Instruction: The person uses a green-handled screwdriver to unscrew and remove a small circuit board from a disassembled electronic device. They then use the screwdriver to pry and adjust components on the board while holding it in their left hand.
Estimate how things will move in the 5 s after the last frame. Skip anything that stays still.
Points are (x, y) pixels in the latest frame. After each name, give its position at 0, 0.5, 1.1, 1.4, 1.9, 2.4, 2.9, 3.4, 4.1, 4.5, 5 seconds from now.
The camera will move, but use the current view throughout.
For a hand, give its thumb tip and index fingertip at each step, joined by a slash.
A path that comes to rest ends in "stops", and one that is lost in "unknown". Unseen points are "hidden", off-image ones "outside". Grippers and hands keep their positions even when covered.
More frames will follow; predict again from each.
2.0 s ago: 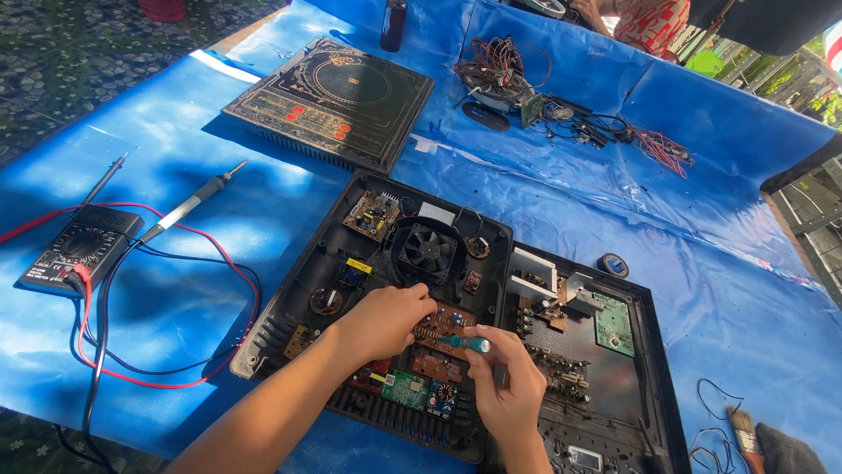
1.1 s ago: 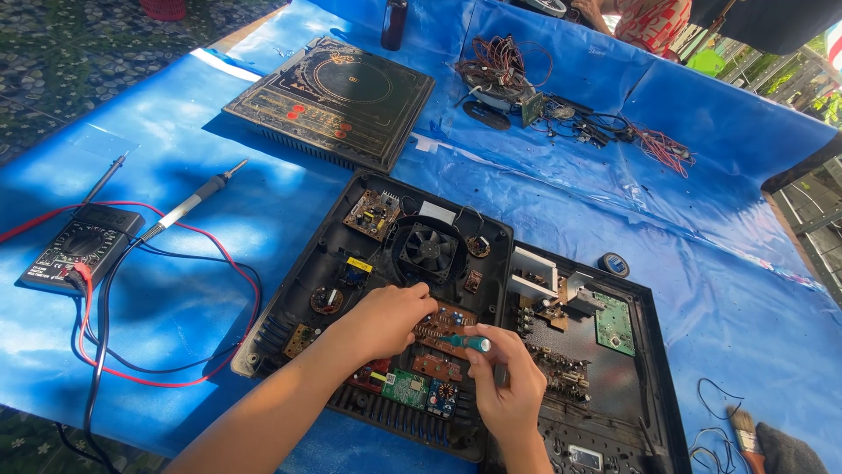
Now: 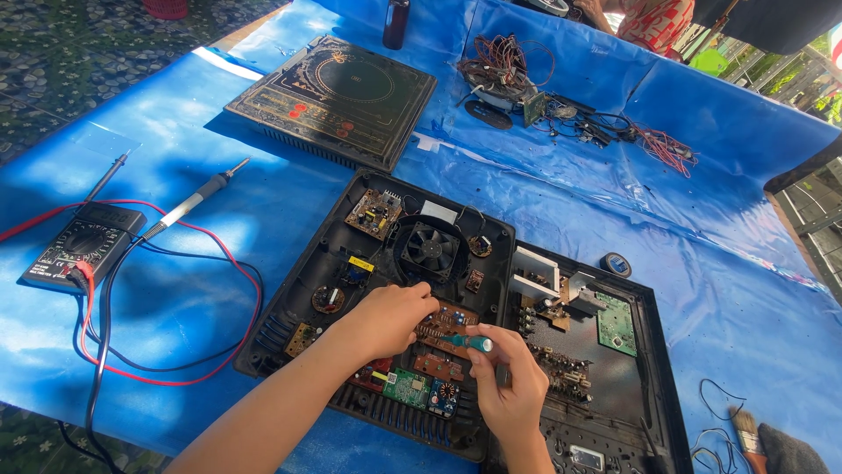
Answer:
right hand: (477, 352)/(479, 330) (479, 351)/(480, 323) (464, 350)/(469, 338) (458, 358)/(472, 344) (479, 346)/(483, 322) (483, 345)/(483, 321) (493, 345)/(496, 323) (493, 345)/(490, 319) (480, 340)/(484, 316) (482, 339)/(486, 315) (488, 342)/(493, 317)

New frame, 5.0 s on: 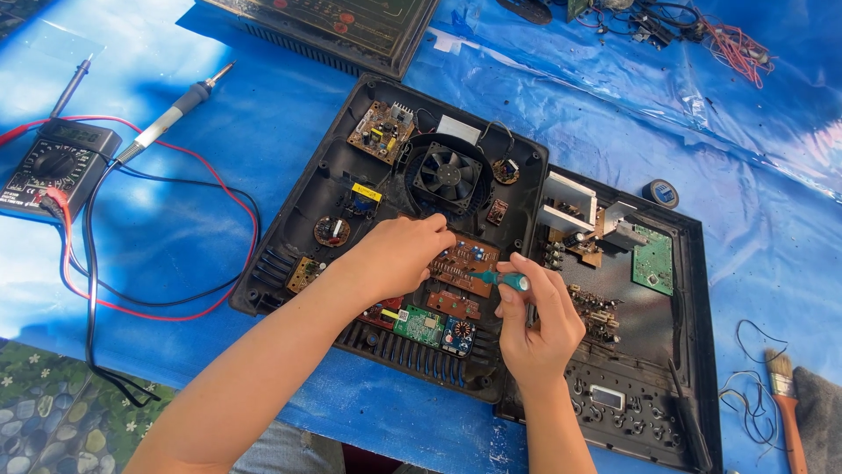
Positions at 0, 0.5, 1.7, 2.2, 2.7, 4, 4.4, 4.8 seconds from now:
green-handled screwdriver: (499, 278) (504, 278) (507, 280) (496, 278) (496, 279) (486, 281) (478, 279) (476, 279)
right hand: (510, 284)/(517, 256) (512, 282)/(525, 257) (518, 286)/(531, 258) (507, 282)/(517, 255) (507, 289)/(516, 261) (497, 293)/(503, 266) (489, 292)/(490, 266) (489, 293)/(490, 266)

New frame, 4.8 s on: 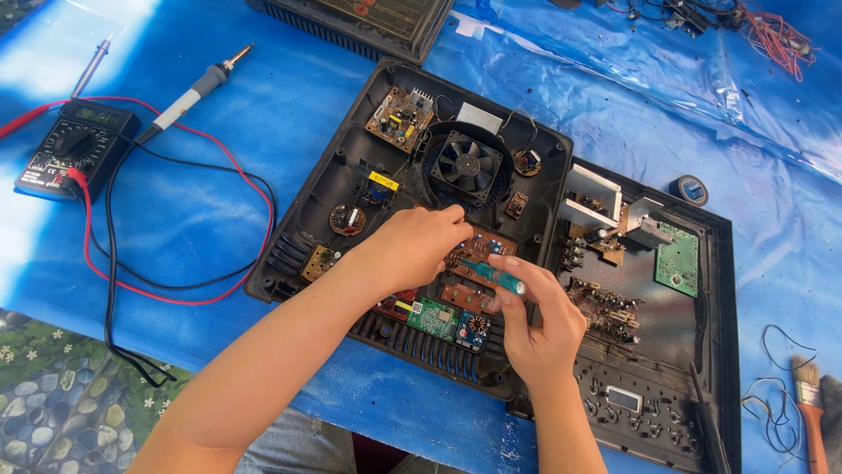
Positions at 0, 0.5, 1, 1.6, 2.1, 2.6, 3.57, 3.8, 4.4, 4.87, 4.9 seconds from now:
green-handled screwdriver: (493, 274) (494, 275) (498, 273) (493, 274) (499, 273) (503, 273) (509, 273) (513, 274) (524, 276) stops
right hand: (506, 289)/(509, 262) (505, 289)/(507, 264) (514, 287)/(513, 267) (508, 287)/(509, 269) (514, 285)/(516, 266) (519, 285)/(522, 262) (524, 283)/(530, 260) (526, 281)/(534, 257) (537, 286)/(541, 262) stops

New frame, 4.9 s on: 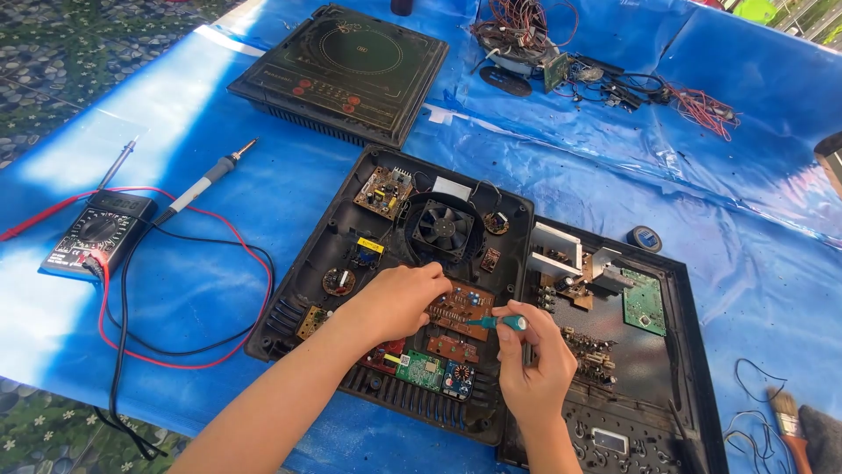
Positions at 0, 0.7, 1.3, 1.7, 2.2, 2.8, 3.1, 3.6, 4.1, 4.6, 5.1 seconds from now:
green-handled screwdriver: (496, 323) (497, 321) (494, 321) (491, 320) (489, 319) (480, 320) (482, 321) (477, 319) (473, 319) (472, 321) (486, 320)
right hand: (507, 328)/(511, 308) (508, 327)/(512, 307) (504, 327)/(507, 305) (502, 328)/(505, 307) (501, 328)/(507, 305) (493, 329)/(494, 306) (495, 330)/(498, 307) (492, 328)/(494, 306) (489, 330)/(488, 312) (489, 329)/(486, 312) (501, 329)/(501, 307)

